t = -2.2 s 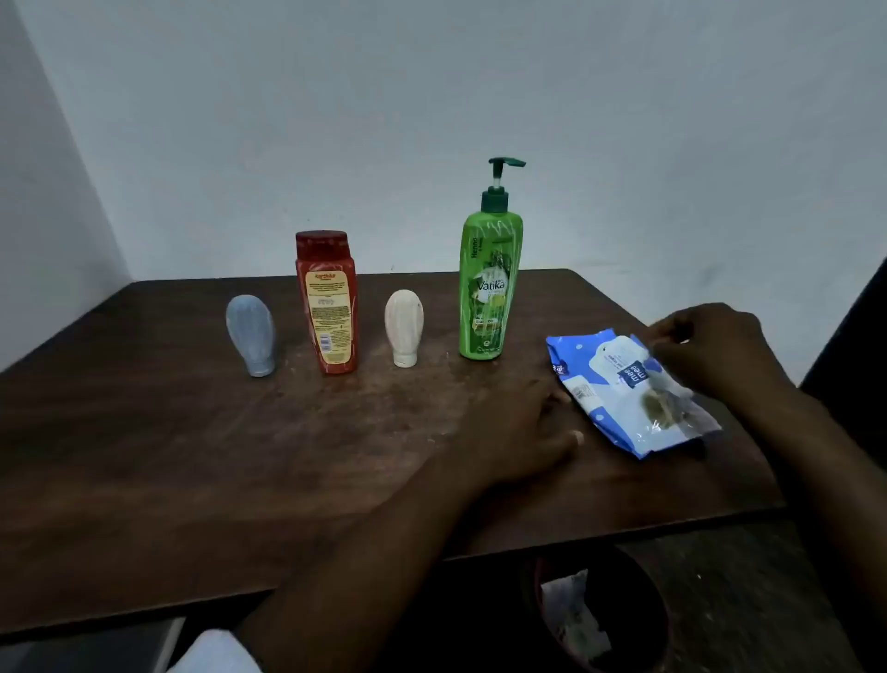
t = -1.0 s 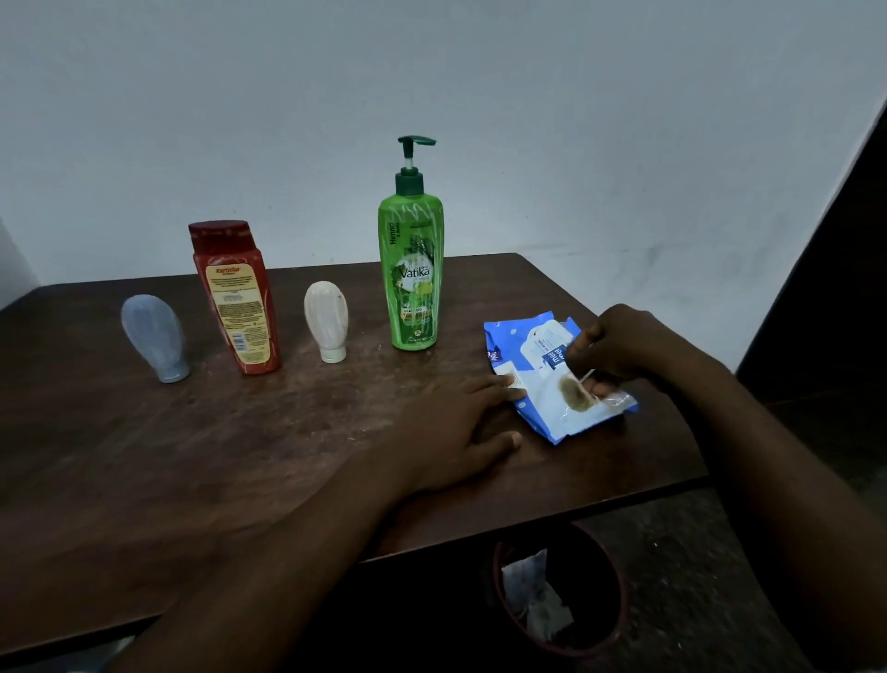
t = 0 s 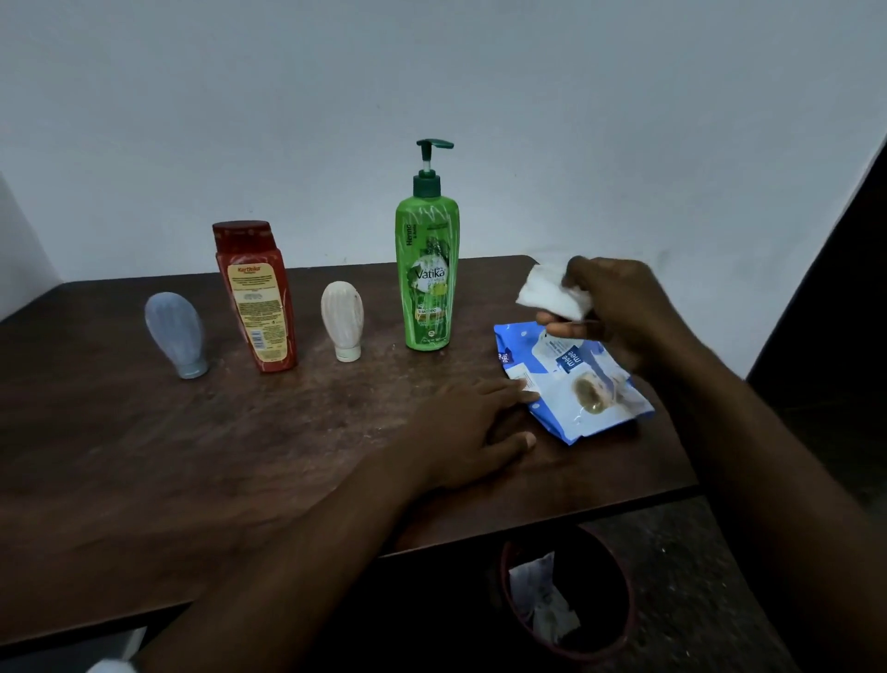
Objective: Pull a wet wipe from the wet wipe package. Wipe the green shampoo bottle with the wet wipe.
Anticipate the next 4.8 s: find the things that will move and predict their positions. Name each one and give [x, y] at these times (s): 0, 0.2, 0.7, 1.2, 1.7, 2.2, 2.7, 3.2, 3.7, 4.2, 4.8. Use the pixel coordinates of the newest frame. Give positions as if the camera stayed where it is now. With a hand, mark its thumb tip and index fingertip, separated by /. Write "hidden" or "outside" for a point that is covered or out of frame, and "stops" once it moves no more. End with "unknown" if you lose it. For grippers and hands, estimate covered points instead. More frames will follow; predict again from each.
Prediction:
green pump shampoo bottle: [428, 271] [428, 271] [428, 271] [430, 266] [405, 289] [340, 342] [347, 338] stops
white wet wipe: [552, 291] [484, 302] [418, 341] [421, 342] [458, 309] [393, 265] [350, 260] [347, 278] [377, 443] [355, 259] [350, 384]
left hand: [529, 434]/[534, 383] [500, 405]/[505, 382] [387, 312]/[387, 298] [443, 238]/[428, 223] [408, 242]/[410, 239] [333, 282]/[345, 282] [336, 274]/[363, 272] [292, 275]/[365, 274] [294, 284]/[371, 295] [294, 282]/[365, 287] [294, 284]/[376, 287]
right hand: [561, 284]/[557, 289] [485, 308]/[490, 293] [421, 341]/[427, 333] [423, 339]/[429, 331] [462, 311]/[461, 301] [399, 264]/[399, 247] [367, 278]/[351, 245] [365, 278]/[348, 254] [385, 439]/[371, 429] [359, 242]/[344, 231] [389, 417]/[351, 389]

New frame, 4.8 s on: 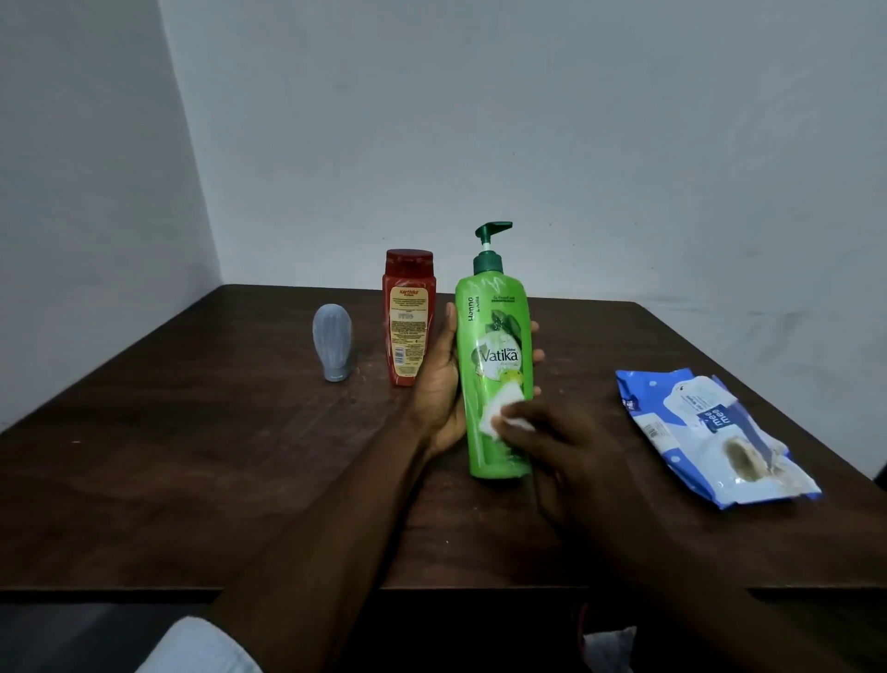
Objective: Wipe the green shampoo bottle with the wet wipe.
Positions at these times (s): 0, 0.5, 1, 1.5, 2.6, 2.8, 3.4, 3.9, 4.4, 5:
white wet wipe: [500, 411] [489, 395] [485, 270] [465, 394] [469, 303] [461, 372] [464, 469] [489, 291] [475, 386] [521, 455]
left hand: [457, 310]/[524, 321] [459, 311]/[526, 328] [460, 314]/[517, 318] [436, 305]/[518, 327] [471, 325]/[520, 327] [468, 318]/[519, 335] [459, 316]/[525, 335] [463, 316]/[524, 334] [457, 319]/[530, 342] [450, 318]/[521, 334]
right hand: [534, 448]/[502, 416] [522, 413]/[491, 393] [491, 271]/[482, 264] [497, 427]/[463, 395] [495, 327]/[470, 304] [496, 398]/[466, 371] [472, 516]/[463, 497] [499, 287]/[483, 287] [508, 401]/[479, 392] [538, 459]/[523, 461]

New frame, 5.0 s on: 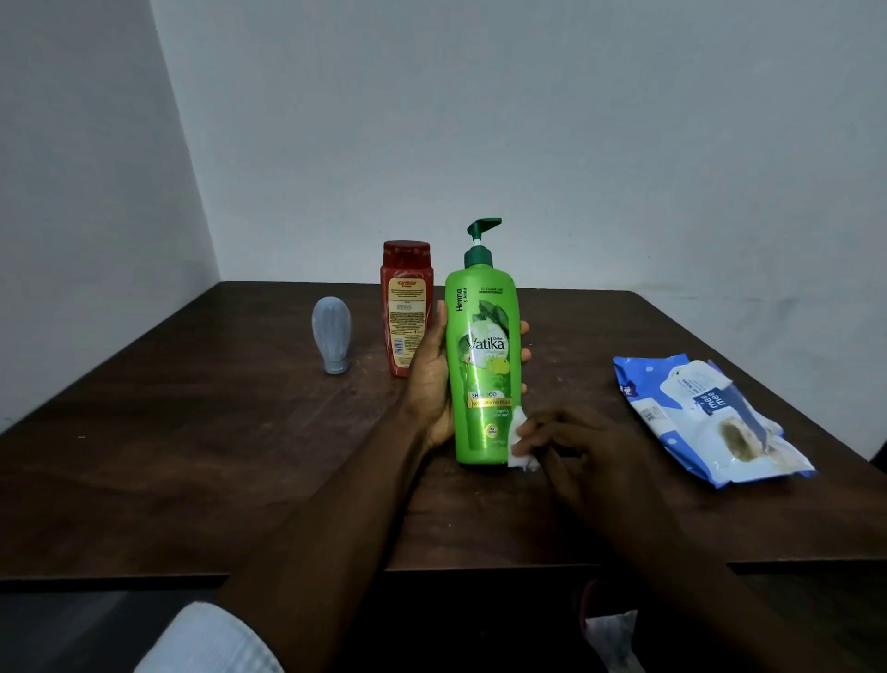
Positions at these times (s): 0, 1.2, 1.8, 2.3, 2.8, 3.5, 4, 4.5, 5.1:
white wet wipe: [520, 440] [534, 440] [503, 394] [491, 261] [515, 277] [516, 305] [510, 443] [501, 299] [474, 331]
left hand: [447, 307]/[518, 322] [451, 311]/[524, 327] [457, 308]/[527, 323] [466, 309]/[521, 317] [463, 309]/[524, 320] [466, 304]/[521, 315] [471, 310]/[498, 321] [473, 310]/[505, 321] [461, 307]/[484, 314]
right hand: [537, 443]/[522, 445] [551, 446]/[534, 444] [517, 413]/[502, 387] [508, 274]/[492, 260] [534, 280]/[519, 263] [528, 314]/[523, 295] [521, 463]/[504, 443] [508, 300]/[505, 287] [482, 341]/[474, 328]

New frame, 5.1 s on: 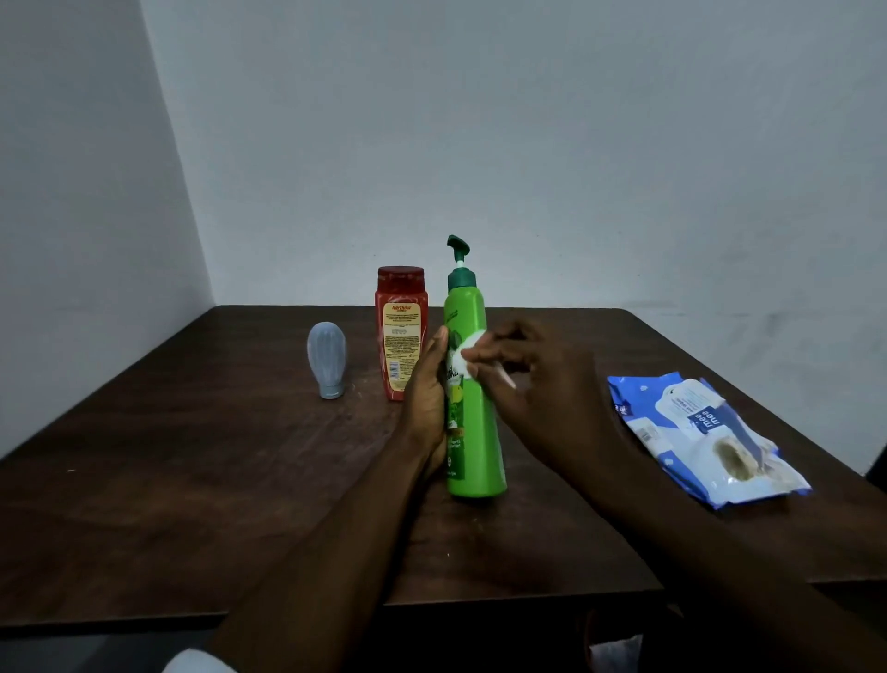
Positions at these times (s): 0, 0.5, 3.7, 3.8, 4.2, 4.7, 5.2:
white wet wipe: [468, 355] [474, 469] hidden [467, 453] [461, 307] [468, 408] [492, 447]
right hand: [476, 365]/[468, 353] [481, 486]/[469, 470] unknown

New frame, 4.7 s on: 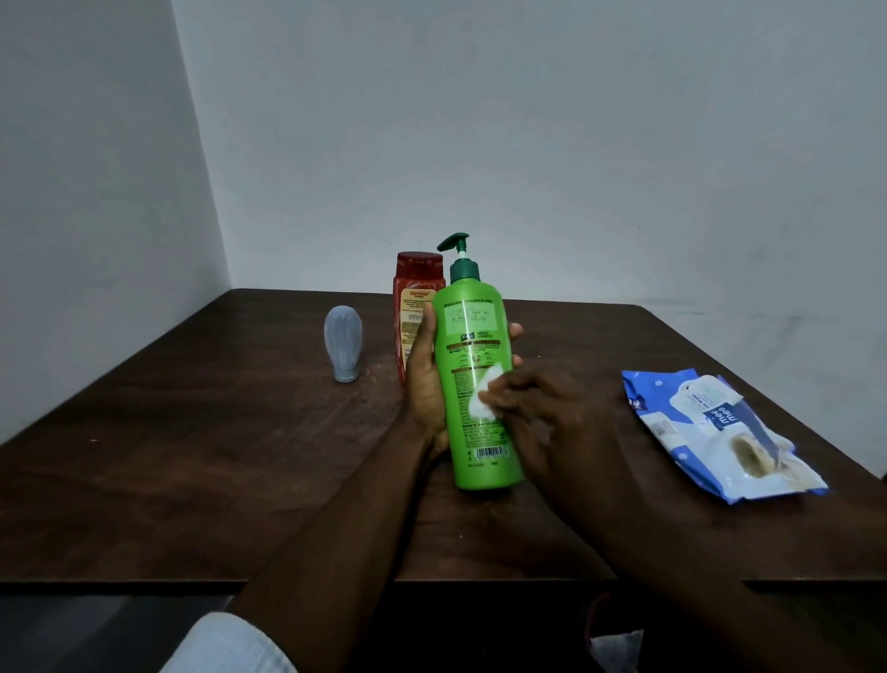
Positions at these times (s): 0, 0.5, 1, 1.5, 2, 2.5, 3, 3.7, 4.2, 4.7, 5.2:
white wet wipe: [485, 394] [508, 433] [496, 288] [508, 414] [512, 450] [524, 472] [481, 455] [521, 454] [475, 413] [494, 366] [488, 298]
left hand: [437, 310]/[515, 318] [451, 311]/[515, 316] [455, 313]/[517, 328] [449, 314]/[518, 325] [446, 315]/[514, 323] [445, 315]/[507, 323] [453, 315]/[515, 329] [458, 314]/[523, 334] [444, 311]/[519, 321] [448, 310]/[517, 322] [451, 316]/[516, 318]
right hand: [504, 410]/[485, 391] [529, 446]/[510, 427] [516, 283]/[501, 275] [537, 434]/[509, 414] [526, 474]/[512, 446] [533, 489]/[527, 469] [488, 483]/[470, 470] [534, 466]/[522, 452] [477, 444]/[463, 430] [502, 388]/[490, 372] [506, 309]/[491, 300]

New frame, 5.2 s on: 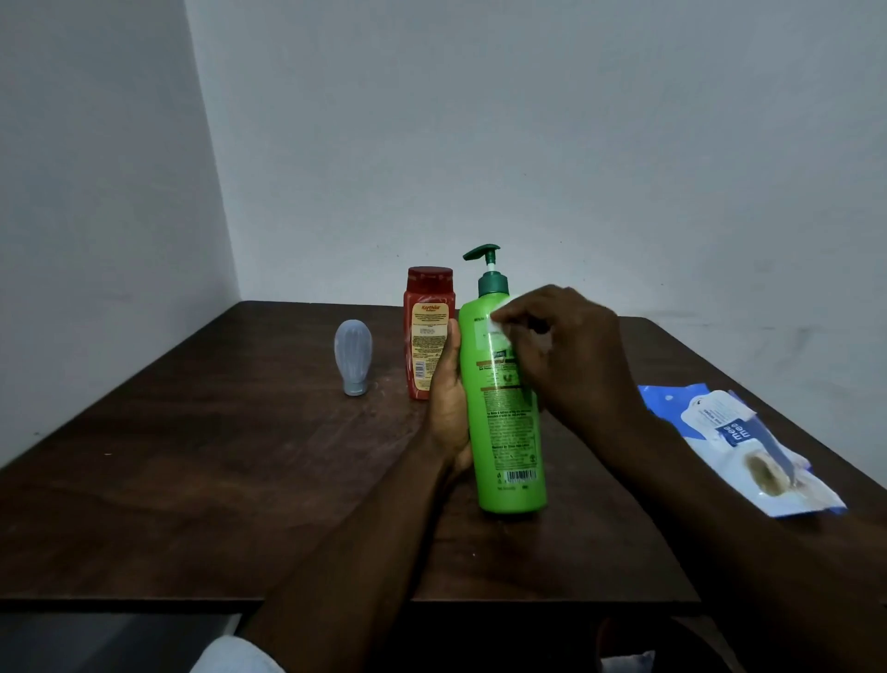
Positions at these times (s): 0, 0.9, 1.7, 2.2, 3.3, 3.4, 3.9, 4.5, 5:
green pump shampoo bottle: [500, 397] [504, 397] [488, 392] [522, 408] [543, 331] [550, 331] [547, 351] [537, 342] [540, 345]
white wet wipe: [500, 315] [522, 302] [537, 479] [559, 451] [642, 385] [615, 391] [671, 352] [603, 407] [575, 383]
left hand: [462, 331]/[527, 334] [478, 329]/[528, 334] [462, 326]/[518, 334] [487, 330]/[559, 340] [491, 265]/[564, 277] [496, 267]/[573, 276] [502, 298]/[572, 309] [489, 296]/[556, 305] [494, 303]/[572, 307]
right hand: [518, 326]/[503, 317] [529, 302]/[528, 288] [539, 497]/[538, 471] [562, 471]/[566, 443] [643, 422]/[654, 397] [626, 428]/[626, 402] [692, 382]/[698, 353] [628, 441]/[612, 414] [592, 431]/[581, 401]

